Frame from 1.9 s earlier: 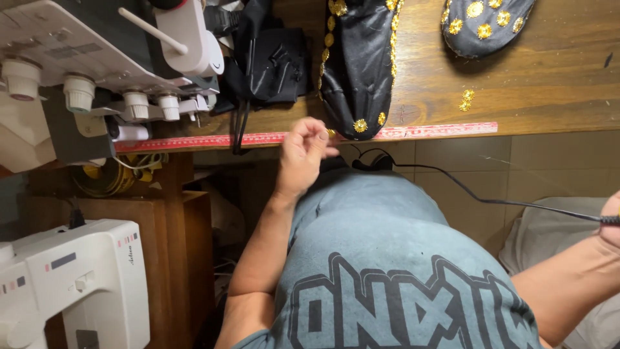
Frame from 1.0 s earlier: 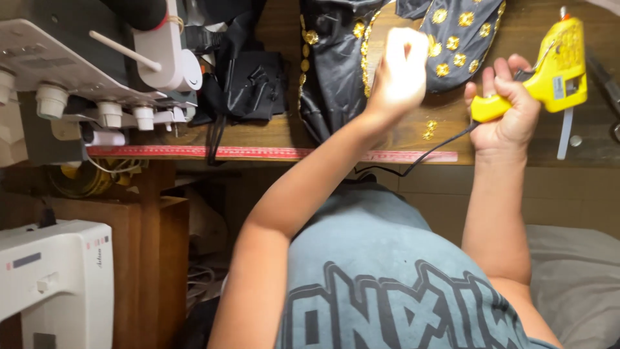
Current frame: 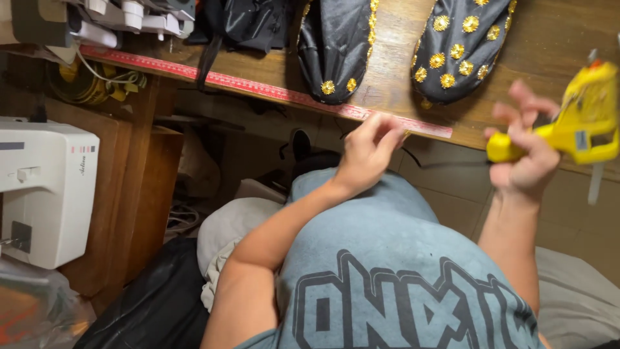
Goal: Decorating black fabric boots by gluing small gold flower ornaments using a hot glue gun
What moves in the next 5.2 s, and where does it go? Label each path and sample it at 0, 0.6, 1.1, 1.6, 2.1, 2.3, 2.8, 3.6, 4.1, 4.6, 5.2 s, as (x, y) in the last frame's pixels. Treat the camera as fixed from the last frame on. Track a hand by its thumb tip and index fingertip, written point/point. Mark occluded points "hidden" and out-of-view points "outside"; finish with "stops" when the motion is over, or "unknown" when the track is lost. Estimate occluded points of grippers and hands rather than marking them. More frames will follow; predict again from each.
yellow hot glue gun: (586, 116) (453, 156) (390, 117) (383, 91) (368, 79) (366, 78) (370, 79) (372, 87) (377, 92) (378, 95) (390, 112)
gold flower ornament: hidden (328, 64) (331, 57) (320, 31) (318, 20) (317, 21) (325, 49) (331, 57) (339, 56) hidden hidden
left hand: (398, 130)/(399, 136) (325, 64)/(323, 64) (327, 54)/(323, 57) (312, 29)/(310, 26) (310, 16)/(309, 16) (311, 19)/(307, 20) (318, 46)/(314, 51) (321, 54)/(319, 55) (334, 52)/(325, 58) (331, 50)/(313, 50) (341, 59)/(322, 57)
right hand: (514, 134)/(527, 112) (418, 174)/(423, 157) (363, 140)/(370, 125) (365, 107)/(367, 115) (348, 94)/(359, 104) (348, 93)/(358, 104) (350, 93)/(360, 102) (350, 97)/(346, 115) (357, 104)/(356, 116) (357, 105)/(355, 120) (368, 121)/(365, 122)

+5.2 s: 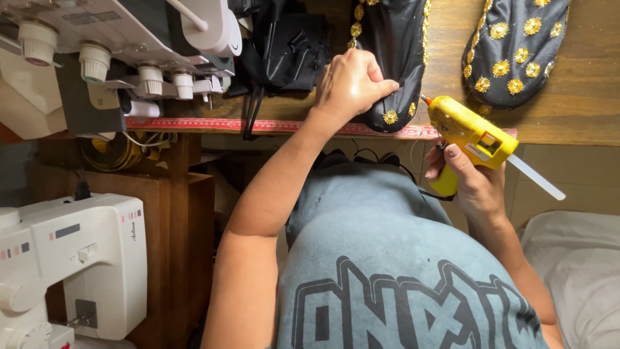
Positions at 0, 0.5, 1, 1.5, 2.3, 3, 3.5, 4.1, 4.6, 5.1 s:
yellow hot glue gun: (470, 134) (471, 137) (502, 150) (486, 119) (442, 72) (431, 81) (593, 192) outside outside outside
gold flower ornament: hidden outside outside outside outside outside outside outside (501, 133) (345, 150)
left hand: (396, 86)/(377, 88) (394, 87)/(372, 87) (404, 103)/(391, 88) (333, 68)/(341, 75) (355, 88)/(350, 68) (354, 96)/(360, 80) (426, 191)/(426, 187) (600, 177)/(612, 172) (577, 184)/(576, 184) (338, 152)/(340, 158)
right hand: (449, 147)/(438, 145) (451, 153)/(437, 145) (475, 162)/(457, 154) (452, 131)/(448, 140) (418, 91)/(426, 93) (418, 96)/(435, 87) (549, 195)/(534, 162) outside outside unknown

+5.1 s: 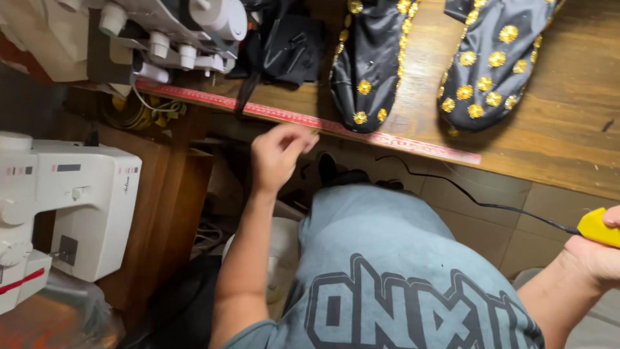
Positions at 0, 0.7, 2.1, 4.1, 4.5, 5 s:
yellow hot glue gun: outside (564, 241) (552, 232) (577, 242) (560, 225) (559, 224)
gold flower ornament: (316, 136) (370, 66) hidden (366, 67) stops
left hand: (310, 137)/(310, 142) (369, 65)/(364, 64) (367, 71)/(355, 69) unknown

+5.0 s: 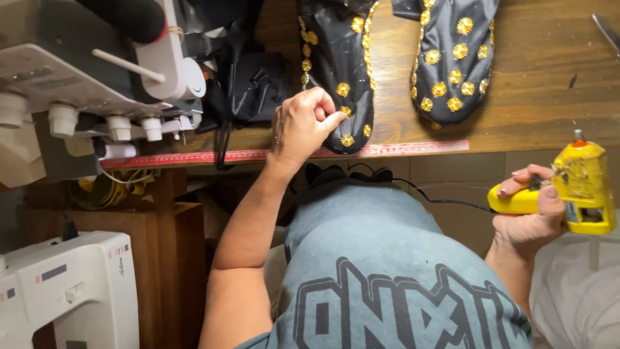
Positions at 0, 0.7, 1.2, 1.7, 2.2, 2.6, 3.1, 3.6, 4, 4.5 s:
yellow hot glue gun: (576, 189) (580, 201) (572, 156) (564, 67) (554, 149) (507, 175) (417, 148) (410, 153) (401, 141) (402, 138)
gold flower ornament: (436, 126) hidden hidden (445, 146) (436, 181) (320, 126) (335, 125) hidden hidden hidden
left hand: (343, 117)/(328, 116) (435, 158)/(448, 122) (422, 152)/(433, 150) (438, 152)/(440, 141) (430, 181)/(430, 177) (318, 130)/(315, 129) (336, 124)/(336, 124) (355, 98)/(356, 94) (356, 92)/(356, 90) (342, 109)/(342, 107)
right hand: (546, 188)/(532, 174) (546, 201)/(536, 186) (542, 163)/(545, 153) (544, 102)/(589, 69) (520, 147)/(545, 132) (464, 175)/(477, 167) (391, 171)/(397, 160) (392, 166)/(396, 165) (386, 152)/(389, 153) (385, 146)/(392, 163)

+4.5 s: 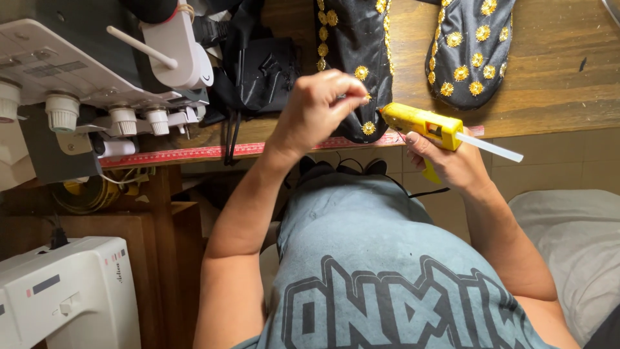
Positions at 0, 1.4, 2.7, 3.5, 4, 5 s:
left hand: (365, 98)/(365, 95) (370, 111)/(375, 109) (373, 112)/(377, 109) (374, 111)/(373, 106) (378, 107)/(378, 106) (371, 111)/(381, 106)
right hand: (405, 135)/(412, 153) (411, 135)/(416, 166) (410, 132)/(413, 165) (416, 133)/(416, 157) (414, 133)/(413, 153) (413, 134)/(411, 152)

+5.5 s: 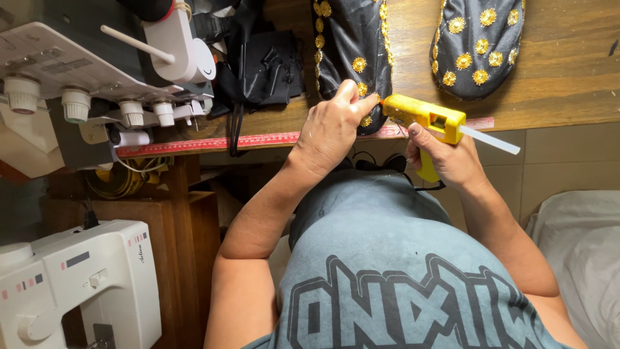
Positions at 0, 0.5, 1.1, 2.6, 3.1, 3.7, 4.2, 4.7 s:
yellow hot glue gun: (424, 117) (480, 132) (459, 104) (388, 147) (395, 154) (385, 143) (381, 135) (380, 136)
left hand: (363, 105)/(379, 98) (357, 115)/(368, 111) (355, 103)/(347, 92) (320, 71)/(352, 64) (319, 86)/(332, 81) (312, 85)/(326, 96) (311, 84)/(321, 98) (310, 86)/(322, 90)
right hand: (406, 125)/(407, 154) (471, 141)/(444, 143) (415, 118)/(441, 104) (366, 169)/(378, 161) (369, 162)/(378, 151) (359, 148)/(364, 160) (359, 139)/(362, 158) (356, 139)/(359, 161)

